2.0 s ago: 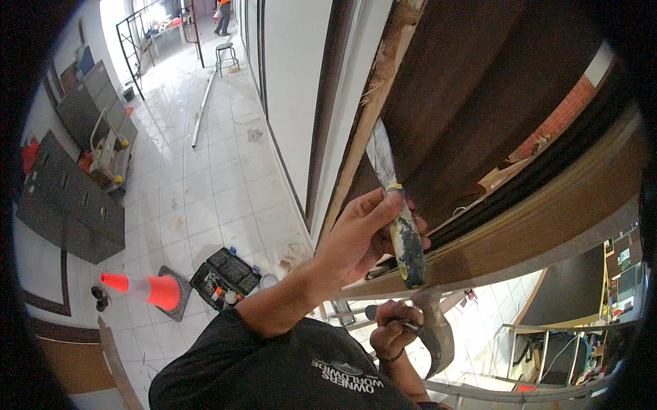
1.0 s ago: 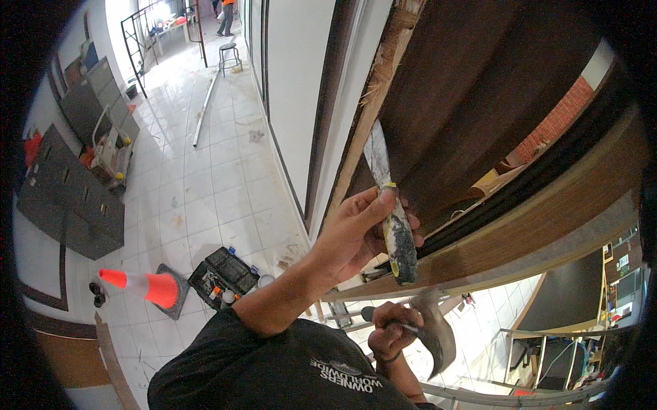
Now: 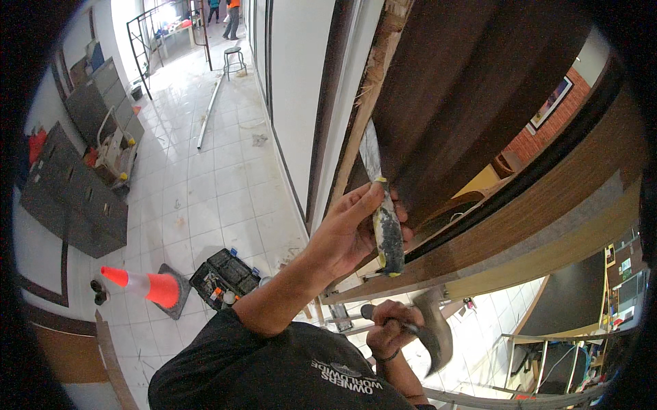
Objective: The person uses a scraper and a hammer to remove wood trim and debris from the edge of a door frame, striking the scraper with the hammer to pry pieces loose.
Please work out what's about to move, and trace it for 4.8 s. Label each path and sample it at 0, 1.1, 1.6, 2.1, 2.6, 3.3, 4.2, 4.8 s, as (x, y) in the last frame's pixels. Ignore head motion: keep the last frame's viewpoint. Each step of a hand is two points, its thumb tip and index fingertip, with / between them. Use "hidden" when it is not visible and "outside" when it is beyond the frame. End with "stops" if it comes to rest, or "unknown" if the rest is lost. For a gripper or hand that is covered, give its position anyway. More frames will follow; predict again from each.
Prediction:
metal scraper with black and yellow handle: (381, 191) (373, 201) (374, 194) (375, 195) (361, 198) (360, 195) (363, 195) (366, 198)
claw hammer: (421, 329) (415, 328) (413, 328) (416, 359) (400, 333) (393, 335) (388, 338) (365, 336)
left hand: (372, 184)/(392, 192) (361, 197)/(383, 209) (364, 187)/(386, 199) (364, 183)/(387, 197) (347, 187)/(371, 201) (347, 181)/(376, 198) (347, 183)/(375, 200) (357, 186)/(381, 202)
right hand: (386, 317)/(390, 309) (386, 323)/(389, 308) (380, 321)/(383, 308) (372, 319)/(379, 313) (350, 322)/(357, 317) (355, 325)/(357, 322) (352, 323)/(352, 320) (328, 309)/(335, 310)

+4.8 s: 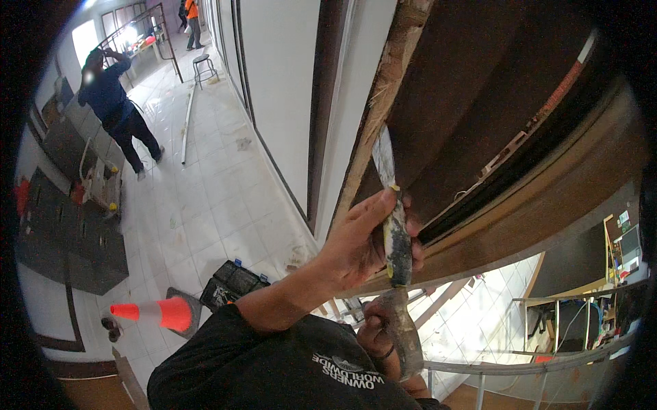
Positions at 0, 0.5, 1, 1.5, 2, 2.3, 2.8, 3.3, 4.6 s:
claw hammer: (398, 330) (424, 339) (433, 328) (414, 304) (408, 318) (409, 316) (412, 313) (422, 314) (426, 314)
left hand: (382, 190)/(407, 203) (394, 187)/(418, 197) (391, 185)/(414, 194) (376, 183)/(402, 193) (369, 203)/(396, 211) (368, 200)/(399, 208) (374, 193)/(403, 203) (382, 189)/(411, 197) (385, 197)/(412, 207)
right hand: (358, 311)/(364, 310) (394, 323)/(392, 310) (400, 316)/(401, 306) (380, 302)/(381, 300) (377, 314)/(376, 313) (381, 316)/(379, 310) (385, 315)/(383, 311) (395, 306)/(387, 304) (389, 310)/(392, 301)

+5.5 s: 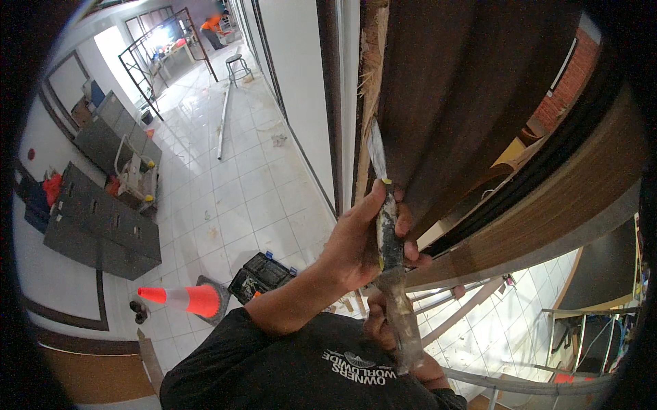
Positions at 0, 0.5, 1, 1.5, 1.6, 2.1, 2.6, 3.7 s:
metal scraper with black and yellow handle: (386, 192) (380, 191) (389, 191) (391, 186) (398, 181) (393, 180) (380, 186) (380, 178)
claw hammer: (398, 316) (387, 329) (403, 346) (421, 339) (420, 300) (439, 303) (433, 299) (409, 312)
left hand: (371, 183)/(399, 198) (364, 179)/(390, 195) (377, 179)/(407, 193) (381, 174)/(409, 190) (386, 173)/(414, 188) (399, 172)/(411, 183) (391, 180)/(393, 188) (392, 173)/(392, 179)
right hand: (372, 306)/(377, 306) (366, 311)/(366, 317) (363, 314)/(370, 313) (391, 303)/(391, 300) (393, 298)/(396, 294) (417, 297)/(409, 291) (407, 296)/(404, 292) (388, 303)/(391, 294)

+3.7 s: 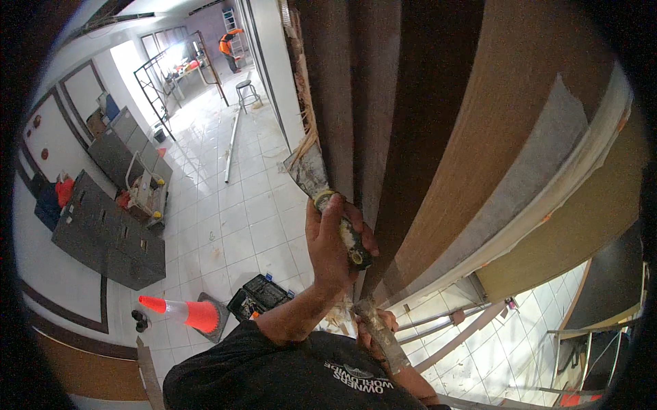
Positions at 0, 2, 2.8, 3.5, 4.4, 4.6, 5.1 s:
metal scraper with black and yellow handle: (326, 202) (266, 130) (271, 147) (262, 220) (320, 223) (327, 217) (339, 205)
claw hammer: (378, 332) (392, 345) (405, 343) (406, 346) (390, 343) (397, 348) (399, 364)
left hand: (336, 197)/(339, 202) (309, 135)/(304, 138) (314, 146)/(305, 139) (282, 214)/(279, 203) (303, 237)/(337, 214) (310, 241)/(347, 223) (320, 222)/(357, 214)
right hand: (357, 322)/(359, 313) (369, 344)/(373, 346) (383, 347)/(384, 345) (384, 349)/(385, 349) (362, 335)/(363, 335) (365, 338)/(366, 335) (375, 347)/(383, 339)

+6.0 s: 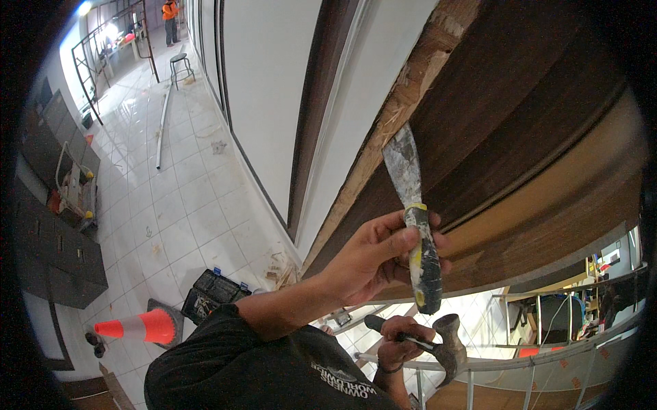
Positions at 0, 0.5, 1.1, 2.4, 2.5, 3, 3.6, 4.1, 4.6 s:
metal scraper with black and yellow handle: (415, 212) (410, 212) (421, 208) (422, 200) (421, 198) (416, 196) (414, 198) (410, 195) (117, 205)
claw hammer: (431, 346) (417, 370) (435, 340) (446, 352) (435, 311) (435, 324) (430, 307) (399, 311) (394, 307)
left hand: (408, 227)/(429, 221) (397, 217)/(423, 219) (410, 215)/(430, 214) (419, 208)/(431, 201) (418, 205)/(428, 198) (413, 204)/(423, 198) (411, 194)/(427, 192) (419, 188)/(422, 199) (361, 120)/(213, 26)
right hand: (409, 345)/(409, 325) (387, 343)/(386, 329) (409, 344)/(407, 323) (427, 346)/(417, 328) (414, 322)/(406, 313) (411, 324)/(403, 318) (410, 314)/(396, 298) (381, 310)/(367, 305) (372, 313)/(365, 305)

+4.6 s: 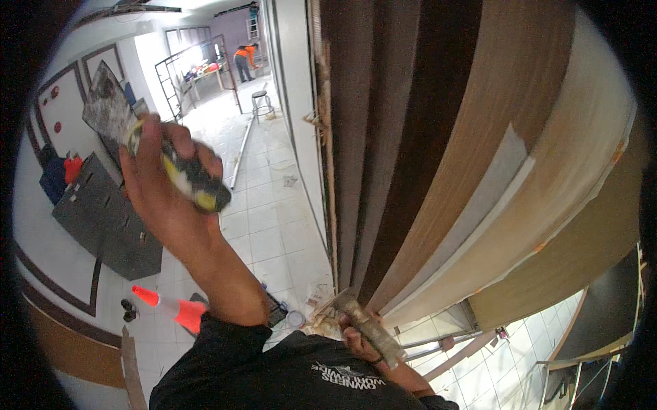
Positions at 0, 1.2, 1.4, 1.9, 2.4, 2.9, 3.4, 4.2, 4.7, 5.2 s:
metal scraper with black and yellow handle: (146, 139) (308, 153) (311, 161) (317, 160) (321, 166) (270, 136) (279, 118) (305, 148) (293, 152) (282, 159)
claw hammer: (368, 327) (385, 337) (381, 336) (377, 334) (381, 340) (372, 340) (372, 348) (370, 346) (369, 346) (369, 339)
left hand: (165, 133)/(158, 124) (322, 150)/(313, 138) (323, 150)/(312, 136) (322, 147)/(315, 136) (316, 145)/(315, 134) (304, 147)/(289, 137) (305, 133)/(298, 130) (316, 146)/(310, 139) (304, 136)/(310, 139) (324, 156)/(310, 149)
right hand: (342, 325)/(340, 317) (360, 349)/(355, 343) (356, 348)/(351, 341) (347, 347)/(349, 339) (351, 349)/(354, 339) (351, 340)/(349, 335) (343, 354)/(348, 345) (342, 357)/(344, 349) (341, 352)/(343, 348) (341, 346)/(341, 341)

